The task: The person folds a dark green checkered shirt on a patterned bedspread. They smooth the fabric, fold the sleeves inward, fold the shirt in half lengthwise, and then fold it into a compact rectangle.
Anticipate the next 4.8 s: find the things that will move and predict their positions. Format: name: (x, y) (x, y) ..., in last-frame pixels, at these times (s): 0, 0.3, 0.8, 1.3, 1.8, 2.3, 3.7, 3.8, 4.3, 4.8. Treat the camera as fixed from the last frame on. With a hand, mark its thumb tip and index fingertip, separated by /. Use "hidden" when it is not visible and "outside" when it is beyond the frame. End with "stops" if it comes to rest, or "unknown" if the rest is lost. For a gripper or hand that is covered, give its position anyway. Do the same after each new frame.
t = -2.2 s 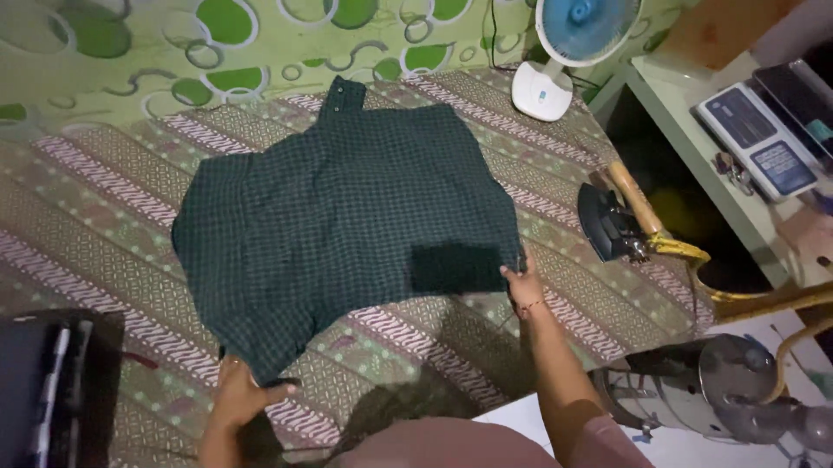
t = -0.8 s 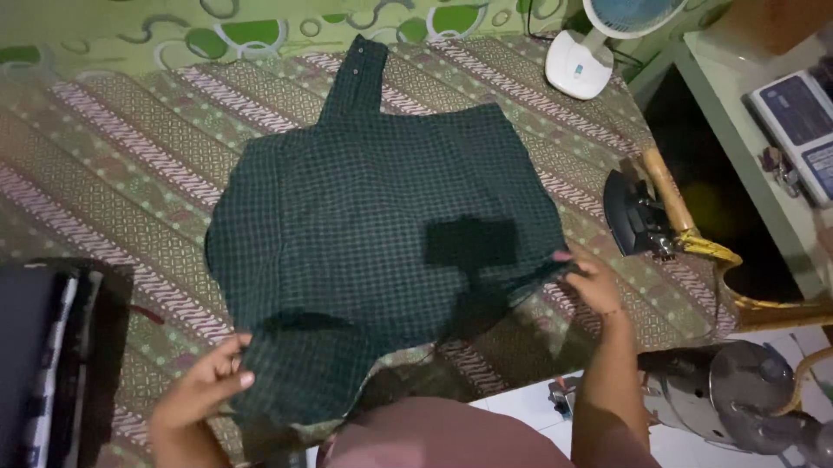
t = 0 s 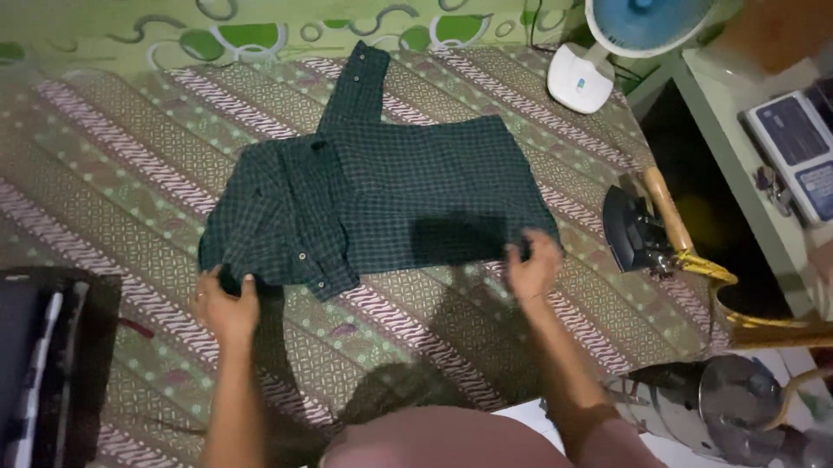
dark green checkered shirt: (380, 203) (378, 202) (383, 202) (387, 207) (390, 218) (379, 236) (383, 281) (384, 278) (381, 269) (370, 279)
left hand: (251, 276)/(222, 268) (240, 271)/(218, 274) (238, 282)/(236, 283) (248, 277)/(236, 279) (206, 306)/(214, 300) (241, 330)/(215, 341) (212, 292)/(193, 291) (219, 271)/(206, 274) (224, 238)/(215, 239) (237, 196)/(232, 187)
right hand: (503, 251)/(519, 231) (363, 291)/(367, 265) (366, 129)/(390, 103) (550, 247)/(555, 236) (566, 248)/(565, 250) (554, 274)/(559, 281) (539, 242)/(556, 231) (526, 227)/(543, 218) (515, 185)/(526, 187) (507, 173)/(519, 169)

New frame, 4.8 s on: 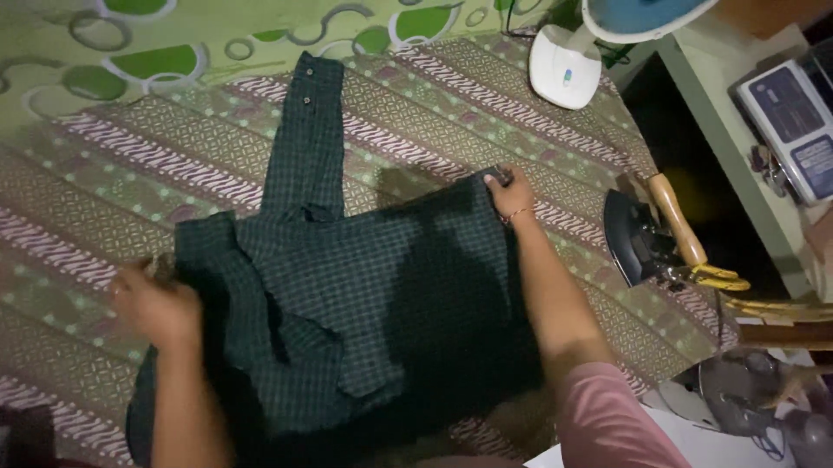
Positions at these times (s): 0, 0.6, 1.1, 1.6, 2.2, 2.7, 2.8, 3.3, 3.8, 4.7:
left hand: (164, 274)/(155, 265) (327, 230)/(323, 217) (435, 330)/(412, 286) (433, 328)/(413, 285) (435, 326)/(415, 284) (435, 328)/(417, 284) (435, 328)/(416, 285) (434, 326)/(415, 284) (435, 330)/(414, 286) (398, 281)/(381, 248)
right hand: (490, 178)/(502, 170) (501, 199)/(514, 187) (499, 227)/(510, 212) (514, 277)/(521, 267) (493, 214)/(502, 199) (513, 240)/(519, 232) (521, 257)/(523, 244) (545, 268)/(559, 262) (496, 286)/(513, 248) (480, 189)/(492, 178)

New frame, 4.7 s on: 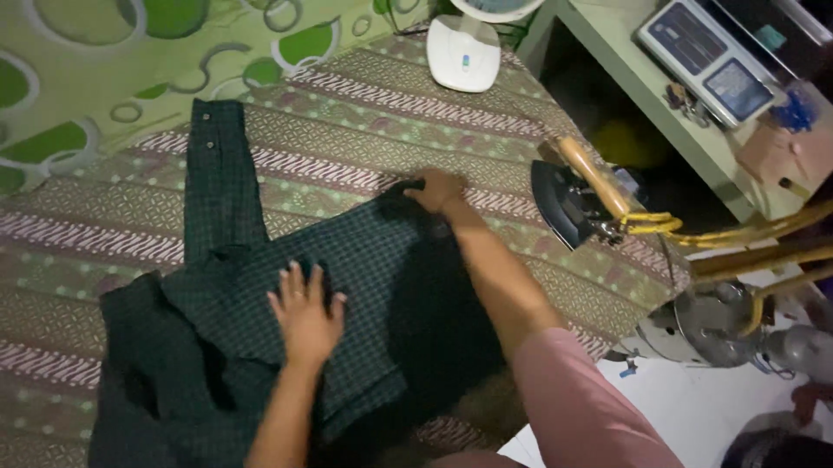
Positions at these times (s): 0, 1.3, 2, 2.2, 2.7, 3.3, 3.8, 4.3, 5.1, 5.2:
dark green checkered shirt: (302, 331) (306, 330) (305, 315) (307, 322) (313, 329) (309, 341) (318, 326) (321, 326) (306, 345) (305, 352)
left hand: (340, 297)/(316, 269) (350, 294)/(325, 267) (405, 372)/(384, 335) (393, 370)/(378, 349) (368, 388)/(343, 367) (286, 467)/(269, 458) outside outside outside outside
right hand: (406, 190)/(417, 176) (380, 270)/(370, 242) (500, 294)/(513, 266) (512, 287)/(517, 263) (489, 298)/(490, 284) (372, 426)/(355, 395) (336, 393)/(342, 356) (316, 353)/(326, 339) (235, 308)/(240, 302) (202, 334)/(214, 311)

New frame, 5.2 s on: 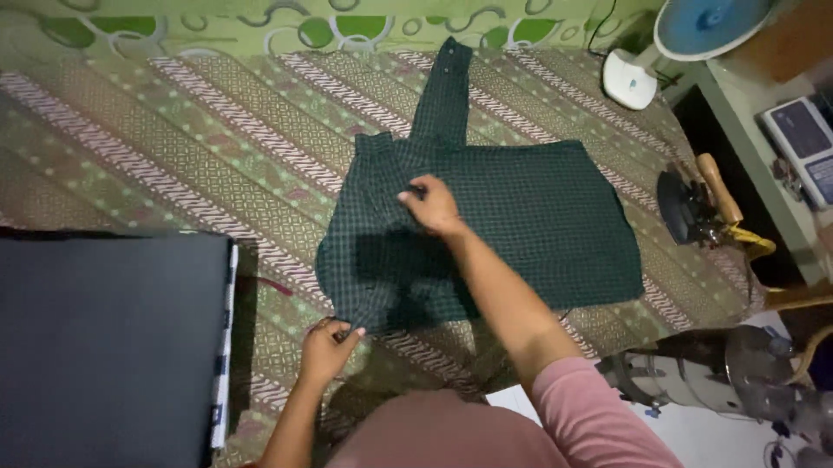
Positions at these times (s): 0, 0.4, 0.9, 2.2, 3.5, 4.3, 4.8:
left hand: (359, 332)/(348, 329) (360, 332)/(347, 333) (357, 305)/(346, 315) (389, 280)/(392, 277) (351, 290)/(355, 281) (339, 321)/(339, 305) (355, 309)/(343, 322)
right hand: (404, 196)/(413, 185) (393, 172)/(400, 174) (589, 189)/(588, 205) (558, 221)/(567, 217) (476, 217)/(479, 215) (434, 277)/(433, 257) (390, 260)/(397, 250)

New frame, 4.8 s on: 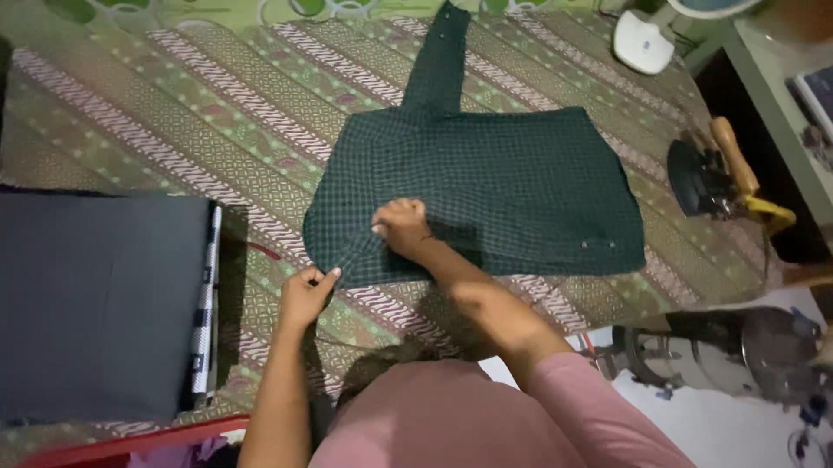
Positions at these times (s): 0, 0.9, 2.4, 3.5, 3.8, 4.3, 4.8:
dark green checkered shirt: (469, 198) (462, 212) (466, 210) (454, 211) stops
left hand: (336, 279)/(325, 292) (331, 282)/(306, 250) (477, 239)/(465, 214) (467, 250)/(448, 226) (466, 250)/(447, 227) (476, 259)/(456, 233) (490, 276)/(461, 242)
right hand: (371, 231)/(378, 221) (519, 265)/(525, 254) (545, 249)/(556, 227) (597, 230)/(603, 226) (591, 233)/(601, 221) (611, 243)/(615, 238) (547, 260)/(568, 229)

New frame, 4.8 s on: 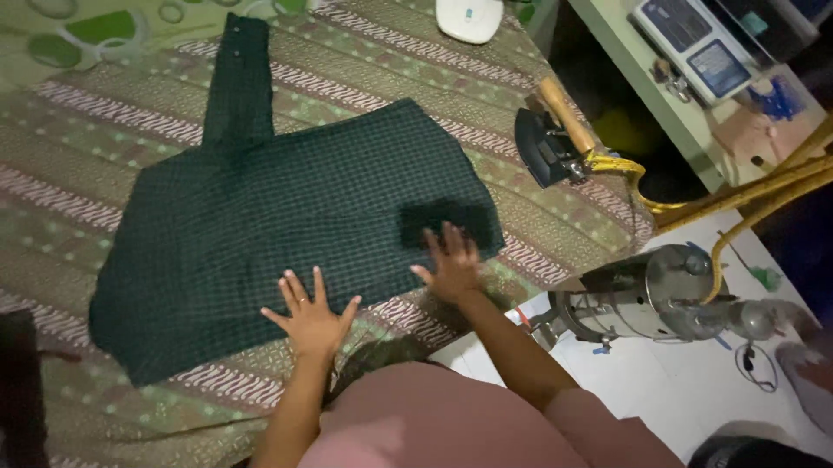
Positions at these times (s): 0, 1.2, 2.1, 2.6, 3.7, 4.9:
dark green checkered shirt: (299, 237) (324, 224) (319, 231) (293, 233) (318, 250) (320, 247)
left hand: (355, 302)/(316, 272) (152, 277)/(127, 277) (173, 229)/(163, 237) (252, 261)/(231, 235) (155, 183)/(156, 190) (195, 281)/(178, 259)
right hand: (414, 267)/(426, 230) (307, 285)/(313, 250) (311, 290)/(318, 253) (398, 248)/(413, 220) (427, 126)/(434, 123) (330, 200)/(331, 186)

